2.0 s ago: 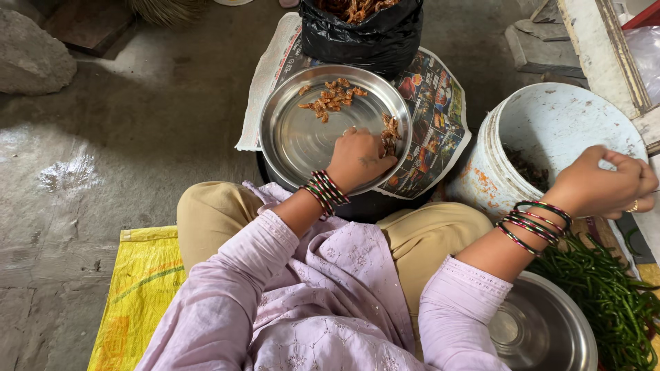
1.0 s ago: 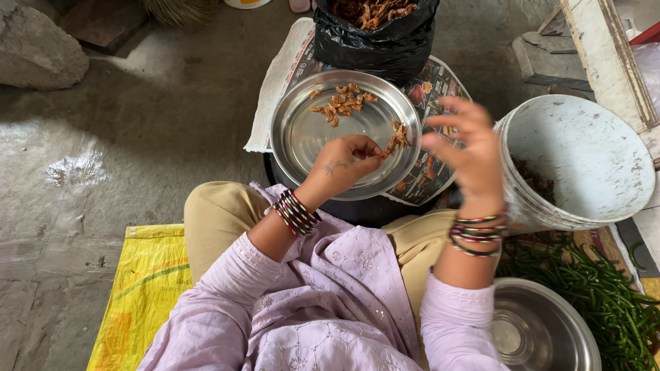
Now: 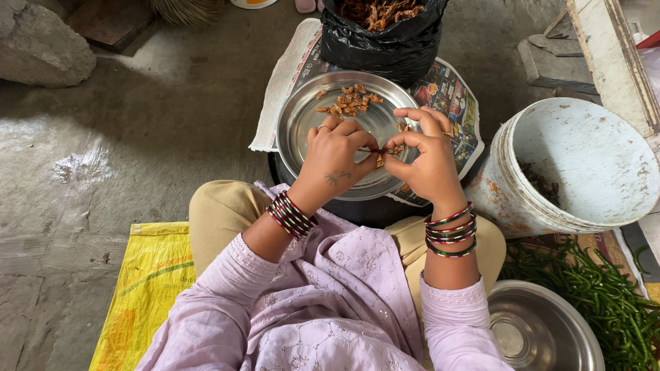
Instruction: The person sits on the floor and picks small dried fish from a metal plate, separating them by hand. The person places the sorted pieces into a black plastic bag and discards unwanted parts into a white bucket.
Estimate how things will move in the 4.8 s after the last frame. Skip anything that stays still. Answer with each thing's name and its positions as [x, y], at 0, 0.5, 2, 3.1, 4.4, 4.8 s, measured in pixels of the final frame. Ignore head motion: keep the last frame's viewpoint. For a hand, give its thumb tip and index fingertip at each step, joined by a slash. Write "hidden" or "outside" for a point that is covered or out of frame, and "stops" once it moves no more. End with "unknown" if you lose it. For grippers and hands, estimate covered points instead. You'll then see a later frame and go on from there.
small dried fish: [381, 151] [384, 162] [373, 140] [377, 140] [372, 139] [371, 141]
left hand: [375, 160]/[372, 150] [377, 166]/[376, 160] [370, 148]/[372, 145] [372, 147]/[373, 147] [365, 146]/[365, 146] [363, 145]/[370, 147]
right hand: [389, 158]/[390, 150] [392, 166]/[390, 159] [583, 150]/[601, 142] [386, 144]/[383, 143] [379, 143]/[379, 143] [386, 139]/[377, 138]

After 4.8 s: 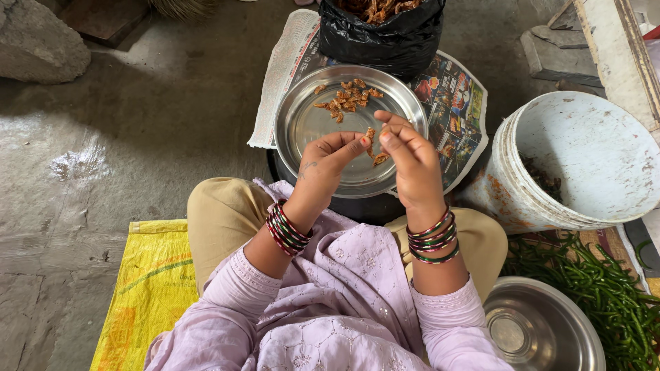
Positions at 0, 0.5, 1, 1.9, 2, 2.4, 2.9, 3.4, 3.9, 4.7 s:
right hand: [385, 135]/[376, 134] [382, 141]/[379, 141] [389, 139]/[382, 142] [377, 144]/[369, 146] [376, 142]/[368, 144] [472, 123]/[473, 128] [584, 178]/[588, 176] [554, 136]/[559, 126] [379, 146]/[383, 140] [382, 154]/[378, 152]

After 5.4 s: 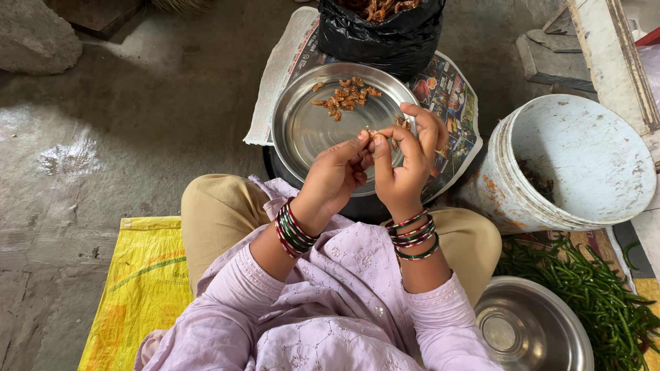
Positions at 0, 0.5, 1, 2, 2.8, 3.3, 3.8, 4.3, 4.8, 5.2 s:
small dried fish: [371, 134] [340, 97] [336, 95] [324, 89] stops
small dried fish: [379, 158] [379, 158] [379, 158] [391, 127] [396, 137] [388, 131] [380, 129] [401, 136] [405, 139] [404, 143]
left hand: [360, 134]/[369, 147] [334, 108]/[338, 109] [335, 101]/[339, 100] [371, 129]/[382, 127] [379, 140]/[377, 140] [372, 133]/[379, 135] [368, 134]/[376, 134] [383, 144]/[391, 139] [388, 149]/[390, 140] [387, 150]/[388, 144]
right hand: [376, 137]/[379, 137] [534, 126]/[531, 126] [617, 182]/[615, 179] [385, 144]/[392, 128] [392, 147]/[392, 140] [389, 142]/[388, 137] [469, 130]/[472, 130] [571, 164]/[618, 144] [394, 153]/[403, 138] [401, 153]/[400, 144]

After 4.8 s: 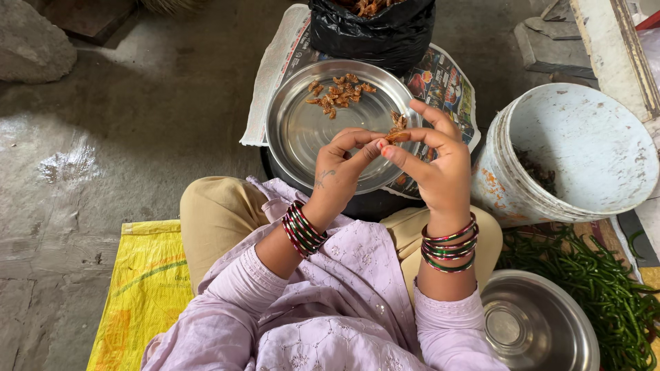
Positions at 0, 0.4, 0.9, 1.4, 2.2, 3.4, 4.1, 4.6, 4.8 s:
small dried fish: [396, 137] [396, 141] [388, 136] [387, 134] [387, 137] [393, 141] [384, 145] [395, 146] [389, 142]
left hand: [381, 147]/[383, 138] [381, 148]/[382, 142] [370, 140]/[380, 141] [369, 139]/[379, 138] [373, 144]/[373, 141] [376, 146]/[379, 143] [373, 147]/[381, 146] [382, 152]/[386, 146] [378, 151]/[380, 141]
right hand: [386, 151]/[396, 136] [394, 150]/[393, 141] [394, 142]/[383, 138] [401, 136]/[394, 132] [400, 140]/[393, 135] [406, 139]/[393, 135] [572, 175]/[580, 168] [416, 158]/[418, 146] [392, 153]/[394, 143]

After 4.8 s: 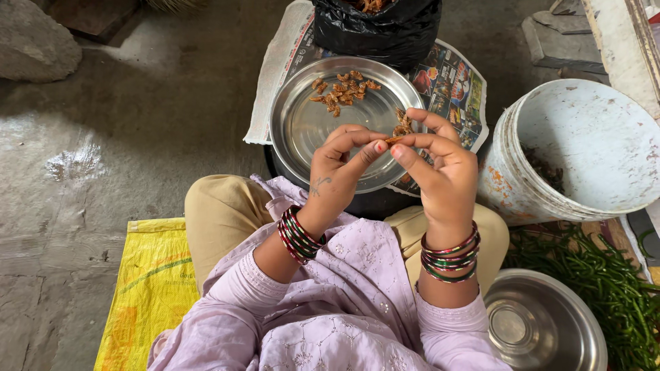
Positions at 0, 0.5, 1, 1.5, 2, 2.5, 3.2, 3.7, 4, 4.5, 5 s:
small dried fish: [393, 140] [391, 145] [386, 148] [381, 141] [324, 96] hidden hidden hidden hidden hidden hidden
small dried fish: hidden hidden hidden hidden hidden hidden [400, 111] [400, 130] [397, 133] [393, 138] [380, 128]
left hand: [382, 148]/[383, 138] [384, 151]/[381, 143] [379, 150]/[376, 145] [370, 141]/[375, 142] [329, 96]/[328, 95] [380, 127]/[382, 120] [390, 116]/[393, 116] [385, 133]/[390, 130] [385, 135]/[392, 137] [385, 136]/[398, 136] [373, 131]/[382, 133]
right hand: [396, 150]/[397, 140] [397, 153]/[397, 147] [390, 153]/[394, 151] [394, 143]/[389, 140] [595, 133]/[600, 130] [583, 159]/[584, 162] [487, 121]/[503, 115] [400, 140]/[404, 133] [399, 146]/[395, 139] [405, 146]/[395, 138] [461, 120]/[461, 128]

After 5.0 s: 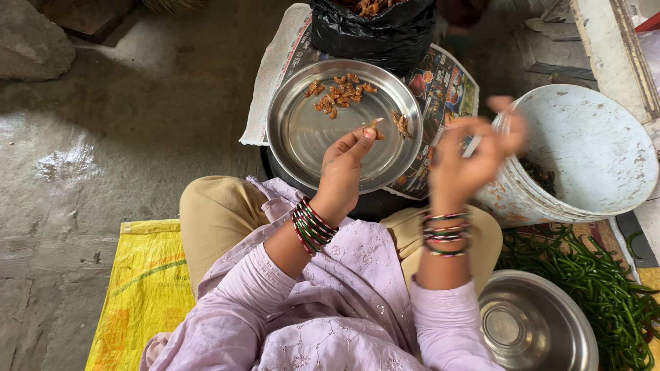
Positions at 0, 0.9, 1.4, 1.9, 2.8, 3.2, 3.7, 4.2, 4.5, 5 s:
small dried fish: [375, 129] [385, 135] [388, 138] [382, 140] [384, 149] [384, 160] [386, 149] [379, 158] [327, 107] [320, 112]
left hand: [369, 132]/[378, 134] [377, 140]/[381, 142] [379, 146]/[377, 142] [375, 145]/[377, 144] [377, 154]/[376, 153] [376, 159]/[381, 163] [378, 146]/[385, 149] [369, 152]/[377, 155] [328, 111]/[329, 108] [390, 128]/[403, 119]
right hand: [456, 121]/[456, 129] [418, 144]/[420, 131] [389, 150]/[389, 143] [404, 140]/[397, 133] [391, 150]/[386, 151] [393, 158]/[393, 154] [392, 142]/[395, 139] [488, 118]/[487, 118] [573, 164]/[570, 158] [558, 161]/[563, 158]

